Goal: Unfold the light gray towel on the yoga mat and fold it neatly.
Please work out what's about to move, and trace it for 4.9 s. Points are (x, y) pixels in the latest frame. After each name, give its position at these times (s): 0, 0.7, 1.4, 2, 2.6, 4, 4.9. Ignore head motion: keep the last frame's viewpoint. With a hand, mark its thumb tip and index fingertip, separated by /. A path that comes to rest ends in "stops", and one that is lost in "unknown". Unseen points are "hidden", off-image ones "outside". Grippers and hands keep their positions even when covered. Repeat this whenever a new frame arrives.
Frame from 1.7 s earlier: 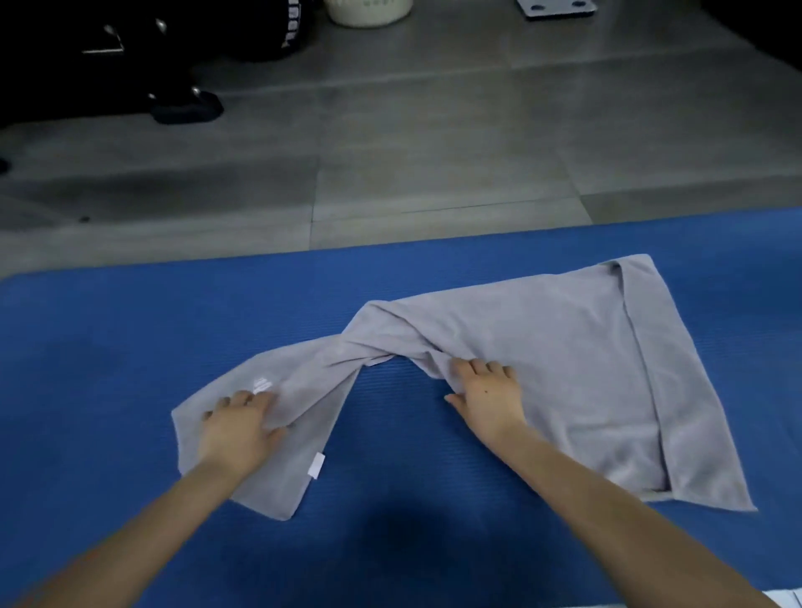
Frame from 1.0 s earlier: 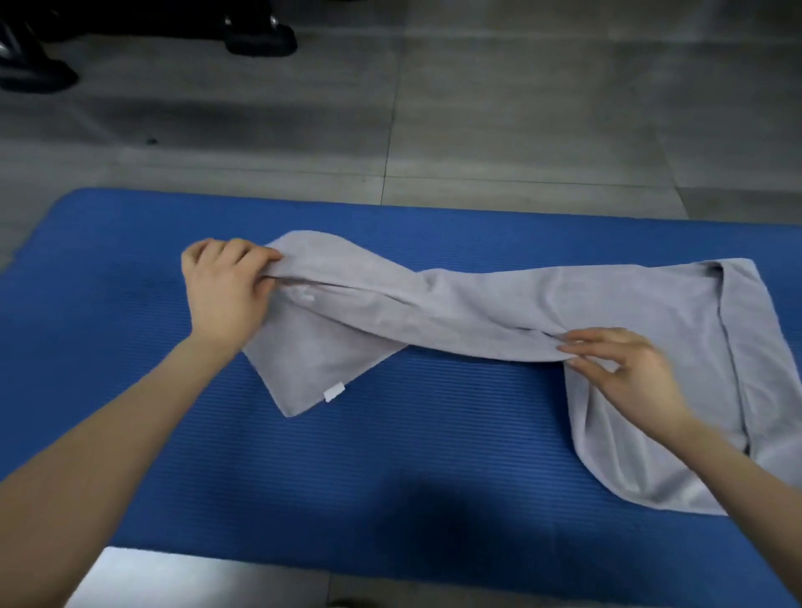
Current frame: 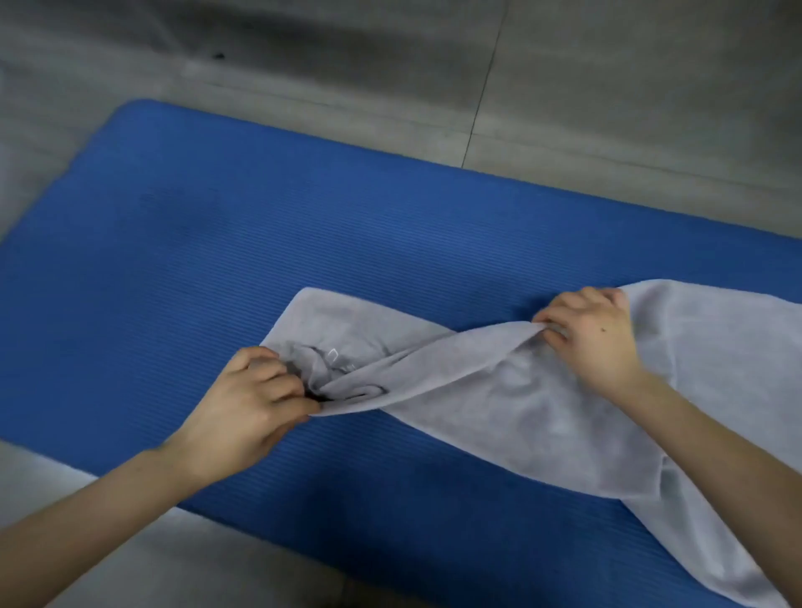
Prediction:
light gray towel: (576, 414) (595, 431) (570, 352) (579, 346) (545, 341) (525, 373) (499, 375)
left hand: (307, 409)/(317, 407) (298, 375)/(291, 377) (299, 180)/(297, 174) (324, 338)/(322, 352) (163, 384)/(147, 394) (306, 453)/(311, 457) (743, 465)/(751, 463)
right hand: (547, 321)/(540, 322) (530, 397)/(535, 380) (563, 212)/(571, 198) (512, 408)/(514, 405) (450, 481)/(465, 458) (545, 506)/(503, 460) outside

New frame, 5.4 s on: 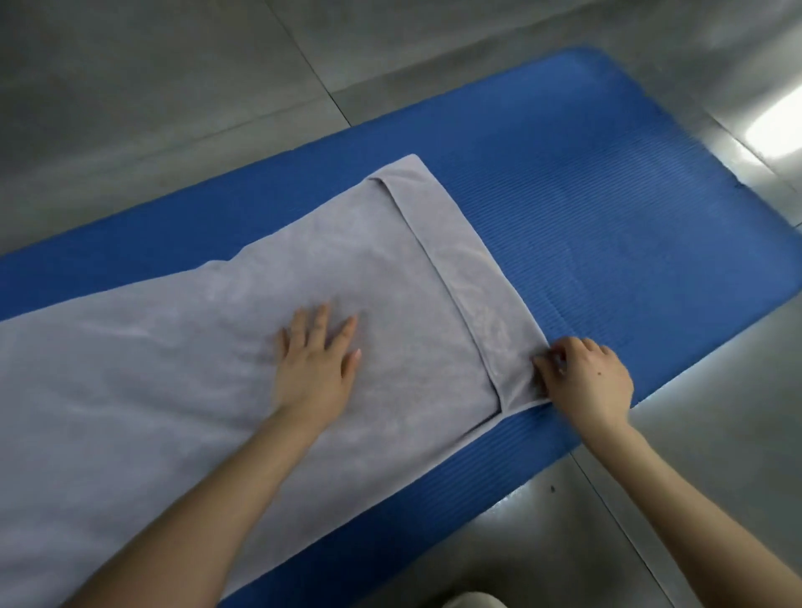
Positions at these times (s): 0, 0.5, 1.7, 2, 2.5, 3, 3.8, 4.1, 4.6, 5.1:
light gray towel: (238, 395) (266, 392) (260, 374) (242, 380) (245, 397) (245, 397) (184, 443) (175, 437) (178, 438) (297, 387)
left hand: (356, 346)/(350, 312) (369, 336)/(356, 304) (375, 328)/(357, 295) (372, 337)/(359, 297) (90, 489)/(104, 466) outside outside outside outside outside
right hand: (540, 353)/(558, 362) (433, 186)/(444, 180) (543, 348)/(551, 347) (557, 350)/(563, 345) (276, 412)/(261, 401) outside outside outside outside (0, 408)/outside

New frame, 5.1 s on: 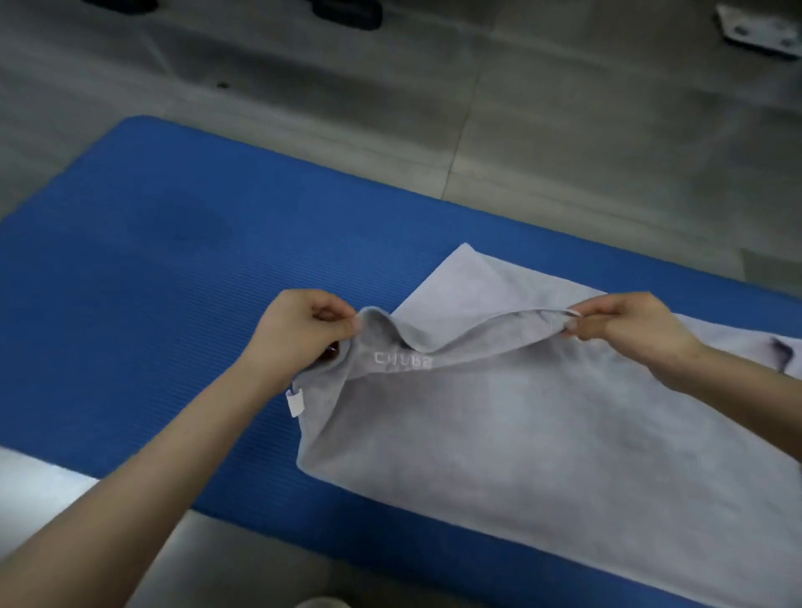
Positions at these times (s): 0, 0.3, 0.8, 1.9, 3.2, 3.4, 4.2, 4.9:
light gray towel: (551, 426) (567, 426) (577, 441) (549, 427) (578, 410) (588, 412) (604, 414) (589, 420)
left hand: (359, 321)/(359, 321) (539, 378)/(540, 380) outside outside/(791, 326) (642, 536)/(603, 518) (585, 530)/(556, 521) (552, 553)/(546, 536) (552, 601)/outside
right hand: (567, 329)/(559, 326) (718, 383)/(706, 400) outside outside outside outside outside outside

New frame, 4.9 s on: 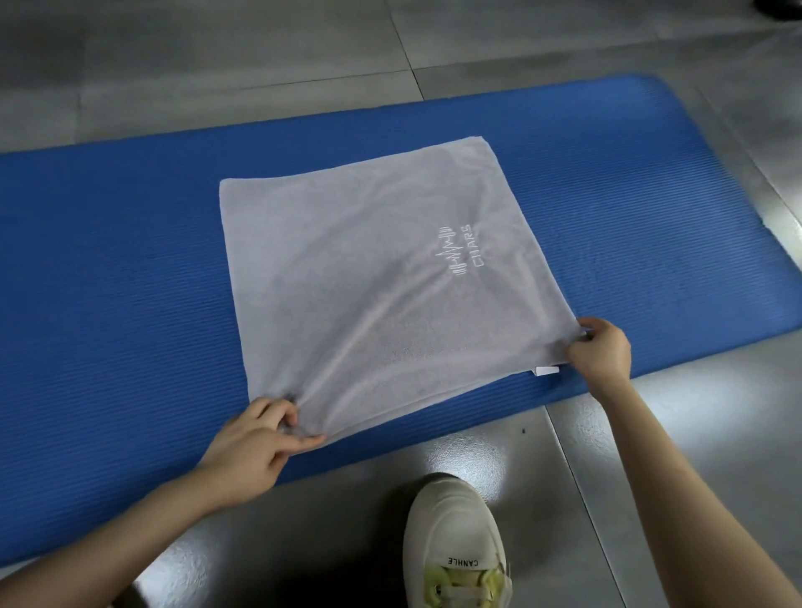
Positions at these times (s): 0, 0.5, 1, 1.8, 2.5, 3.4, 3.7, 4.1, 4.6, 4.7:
light gray towel: (388, 288) (344, 289) (320, 292) (331, 298) (310, 302) (217, 300) (305, 327) (299, 349) (297, 314) (301, 315)
left hand: (287, 460)/(337, 432) (266, 354)/(282, 353) (259, 370)/(265, 371) (294, 362)/(294, 376) (263, 398)/(245, 395) (204, 450)/(205, 392) (137, 477)/(178, 421) (150, 429)/(141, 430) (166, 289)/(169, 290) (162, 298)/(160, 288)
right hand: (574, 347)/(566, 329) (424, 287)/(399, 242) (290, 356)/(291, 353) (279, 210)/(282, 210) (281, 202)/(277, 194) (365, 263)/(342, 263) (434, 365)/(417, 348) (452, 374)/(426, 371) (408, 253)/(403, 250) (410, 253)/(404, 257)

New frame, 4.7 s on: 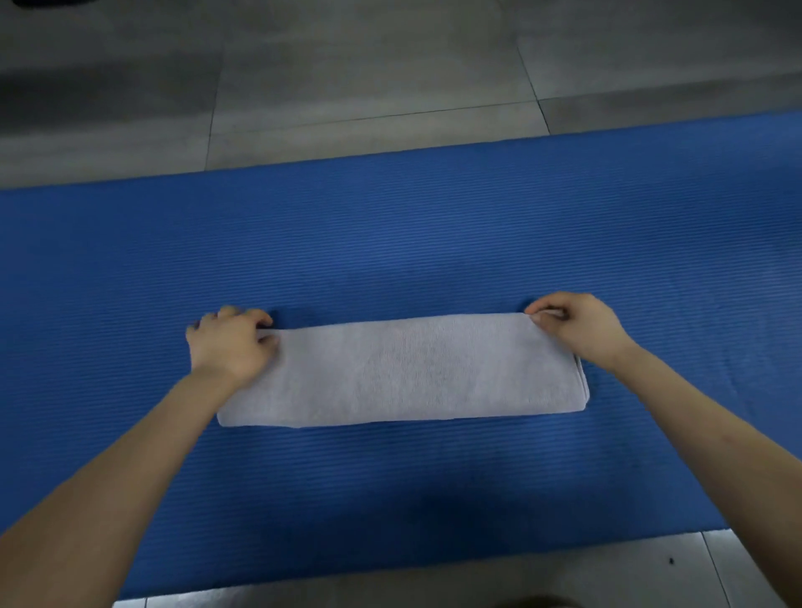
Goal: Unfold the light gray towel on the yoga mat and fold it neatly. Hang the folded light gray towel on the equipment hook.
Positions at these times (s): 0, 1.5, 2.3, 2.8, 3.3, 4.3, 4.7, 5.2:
light gray towel: (403, 370) (426, 343) (444, 283) (485, 222) hidden hidden hidden hidden
left hand: (267, 335)/(265, 323) (445, 245)/(413, 225) (439, 227)/(361, 129) (473, 248)/(466, 125) unknown
right hand: (532, 312)/(523, 315) (524, 275)/(507, 289) (460, 267)/(457, 241) (508, 269)/(540, 161) unknown

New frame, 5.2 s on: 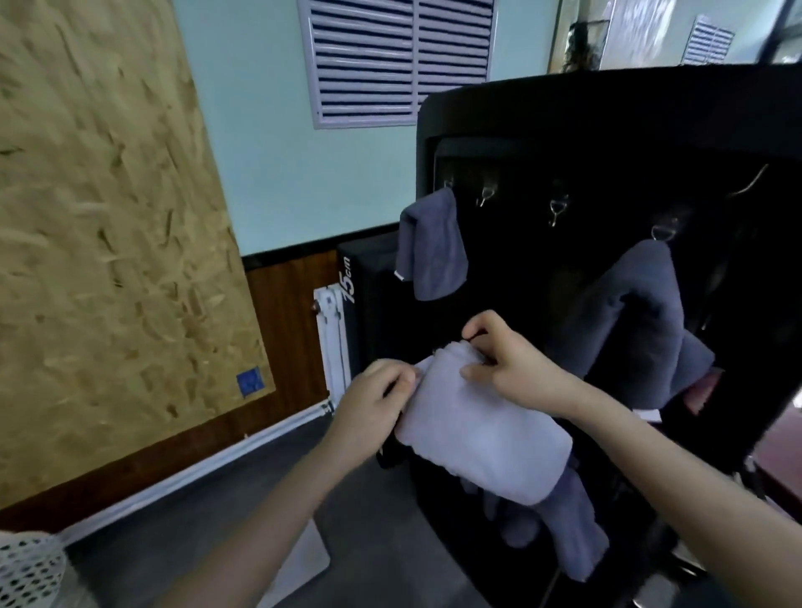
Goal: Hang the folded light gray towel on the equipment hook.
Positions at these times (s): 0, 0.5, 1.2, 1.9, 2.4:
light gray towel: (480, 426) (481, 263) (477, 240) (470, 252) (464, 254)
left hand: (412, 369)/(423, 372) (460, 211)/(467, 196) (472, 191)/(473, 183) (472, 195)/(480, 199) (474, 201)/(483, 201)
right hand: (464, 368)/(467, 340) (475, 218)/(487, 197) (495, 195)/(486, 191) (476, 196)/(480, 197) (476, 201)/(479, 195)

